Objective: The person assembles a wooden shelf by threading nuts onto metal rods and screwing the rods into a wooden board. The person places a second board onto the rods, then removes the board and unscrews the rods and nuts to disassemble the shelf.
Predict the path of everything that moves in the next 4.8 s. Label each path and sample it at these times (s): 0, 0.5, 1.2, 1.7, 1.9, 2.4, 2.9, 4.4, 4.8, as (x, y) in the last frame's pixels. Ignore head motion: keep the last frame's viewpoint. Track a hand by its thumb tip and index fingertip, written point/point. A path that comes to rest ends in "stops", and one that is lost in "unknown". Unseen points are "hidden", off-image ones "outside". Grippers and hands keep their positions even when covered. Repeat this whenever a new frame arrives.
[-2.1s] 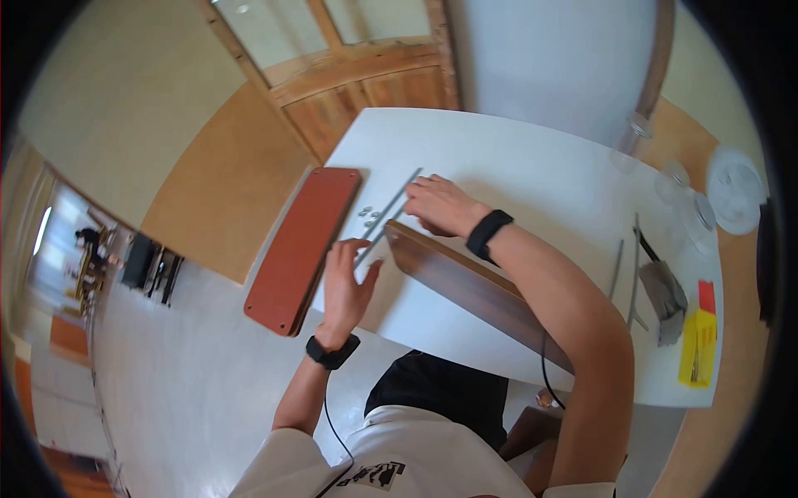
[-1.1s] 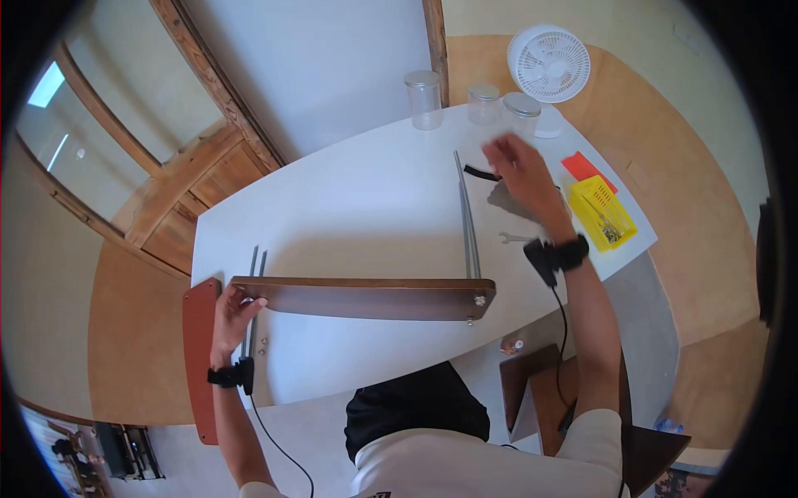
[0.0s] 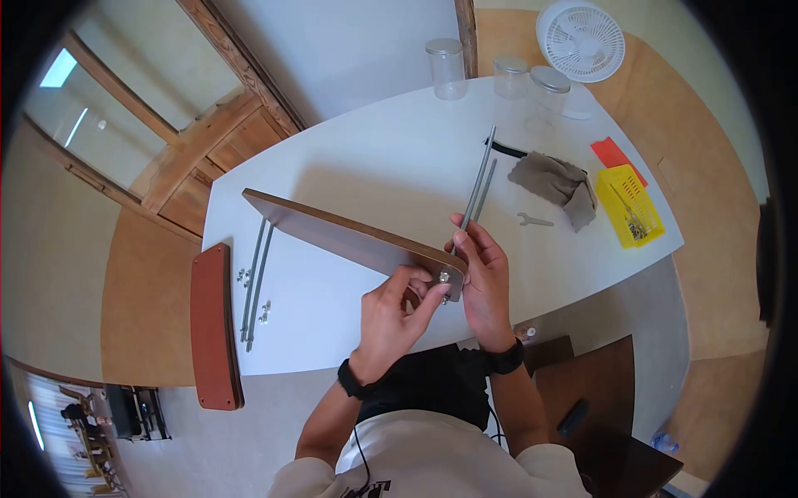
brown wooden shelf board: (355, 239) (337, 247) (325, 250) (304, 263) (314, 261) (335, 253) (351, 252) (350, 257) (350, 258)
threaded metal rod: (475, 189) (477, 203) (465, 231) (470, 233) (472, 227) (495, 214) (512, 210) (483, 223) (478, 224)
silver cap nut: (444, 276) hidden hidden hidden hidden (422, 321) hidden (413, 305) (415, 303)
left hand: (438, 284)/(425, 282) (422, 291)/(418, 301) (425, 303)/(424, 309) (403, 331)/(390, 328) (422, 323)/(412, 319) (418, 297)/(412, 309) (411, 306)/(412, 324) (423, 320)/(405, 312) (417, 313)/(409, 303)
right hand: (458, 233)/(453, 214) (451, 257)/(443, 231) (451, 267)/(432, 233) (449, 261)/(432, 229) (448, 260)/(431, 233) (449, 262)/(442, 232) (455, 270)/(445, 244) (449, 268)/(444, 253) (448, 266)/(444, 255)

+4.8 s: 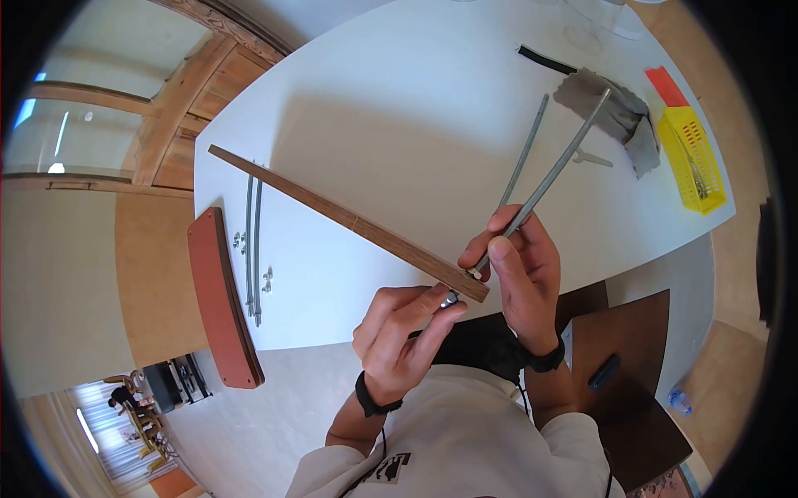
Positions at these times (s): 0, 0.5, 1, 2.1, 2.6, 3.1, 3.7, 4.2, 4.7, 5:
brown wooden shelf board: (352, 224) (333, 217) (299, 225) (299, 225) (299, 225) (299, 225) (305, 237) (296, 239) (301, 247) (302, 245)
threaded metal rod: (547, 181) (549, 171) (561, 174) (234, 298) (246, 257) (256, 245) (254, 254) stops
threaded metal rod: (524, 156) (524, 156) (524, 156) (524, 156) (524, 156) (524, 156) (524, 156) (506, 196) stops
silver cap nut: (450, 299) (419, 288) (259, 307) (268, 296) stops
silver cap nut: hidden (457, 288) (457, 288) (457, 288) (457, 288) (457, 288) (457, 288) (422, 303) stops
left hand: (452, 302)/(441, 295) (399, 296)/(401, 281) (258, 315)/(252, 308) (256, 336)/(276, 336) (247, 280)/(242, 270) (255, 267)/(250, 259) (389, 323)/(381, 312) (413, 313)/(403, 311) stops
right hand: (498, 240)/(489, 218) (507, 231)/(499, 210) (540, 206)/(527, 175) (307, 374)/(290, 348) (442, 366)/(442, 353) (472, 306)/(475, 271) (438, 315)/(428, 296) (447, 305)/(427, 291) stops

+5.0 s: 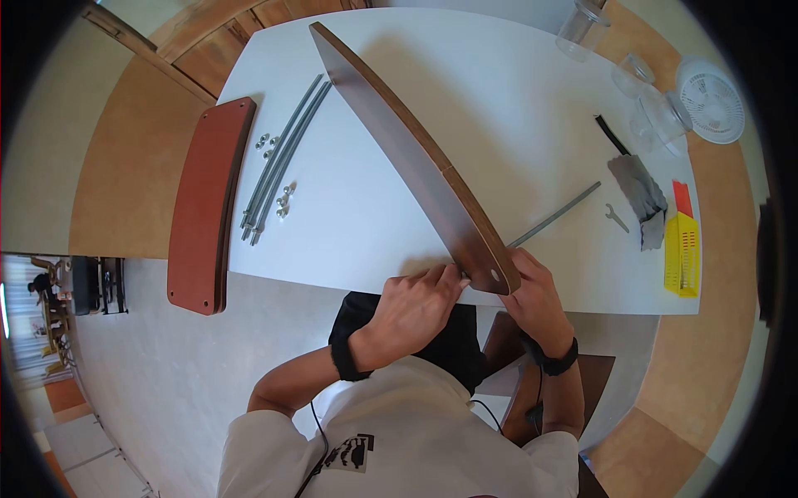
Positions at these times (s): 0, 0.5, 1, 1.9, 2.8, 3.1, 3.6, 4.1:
brown wooden shelf board: (421, 162) (418, 163) (406, 152) (424, 155) (433, 157) stops
silver cap nut: (464, 278) (455, 280) (446, 282) (454, 276) stops
right hand: (495, 280)/(485, 265) (496, 282)/(485, 266) (502, 282)/(490, 262) (478, 295)/(484, 278) (478, 291)/(483, 276) stops

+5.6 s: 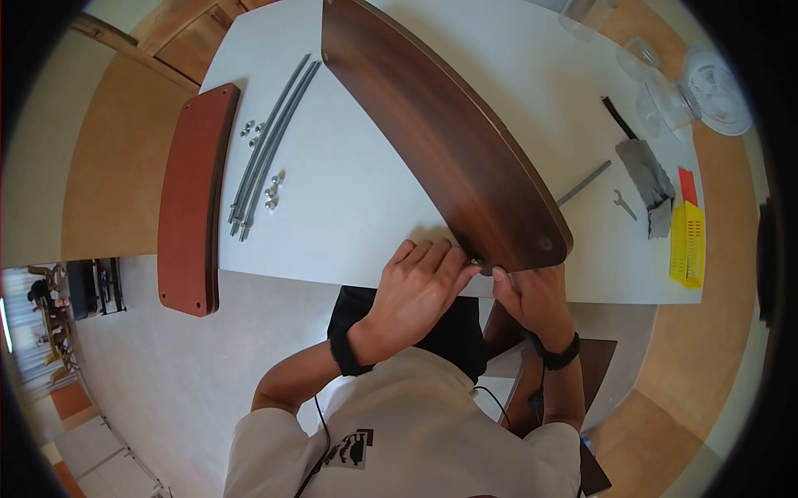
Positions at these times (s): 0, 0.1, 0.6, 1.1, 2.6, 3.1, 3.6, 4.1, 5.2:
brown wooden shelf board: (451, 137) (451, 136) (451, 138) (451, 136) (449, 137) (451, 139) (452, 144) (444, 136) (434, 137)
silver cap nut: (476, 263) (472, 265) (475, 264) (476, 264) hidden (293, 194) (281, 199) stops
left hand: (465, 270)/(453, 265) (472, 270)/(465, 260) (470, 274)/(460, 261) (474, 268)/(459, 263) (443, 252)/(430, 255) (295, 202)/(293, 189) (283, 202)/(287, 188) (290, 201)/(292, 191) (300, 189)/(293, 150)
right hand: (496, 273)/(497, 253) (498, 274)/(495, 249) (494, 275)/(494, 248) (495, 276)/(494, 252) (497, 278)/(493, 257) (494, 271)/(498, 263) (489, 273)/(501, 261) (486, 268)/(501, 263) (496, 267)/(512, 241)

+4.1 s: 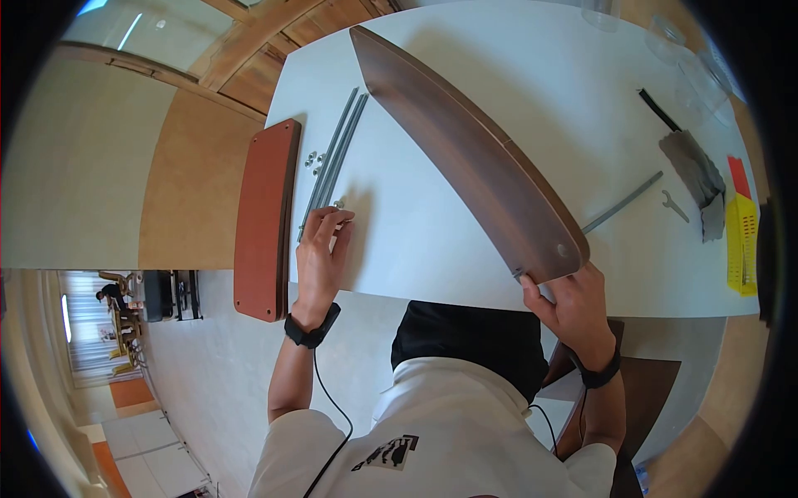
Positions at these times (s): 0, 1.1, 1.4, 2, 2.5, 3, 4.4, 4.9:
brown wooden shelf board: (476, 156) (474, 157) (472, 160) (514, 193) (502, 172) (519, 153) (473, 188) (482, 201)
threaded metal rod: (615, 209) (609, 205) (625, 214) (634, 167) (614, 158) (608, 142) hidden (628, 190)
left hand: (348, 223)/(350, 214) (353, 212)/(342, 179) (421, 137)/(463, 90) (431, 147)/(448, 130) (428, 130)/(443, 109) (418, 114)/(436, 92) (483, 225)/(507, 197) (506, 260)/(527, 239)
right hand: (525, 281)/(541, 276) (537, 281)/(553, 253) (551, 282)/(554, 243) (604, 244)/(595, 236) (598, 227)/(594, 219) (602, 207)/(595, 192) (682, 73)/(664, 48) (611, 271)/(606, 216)

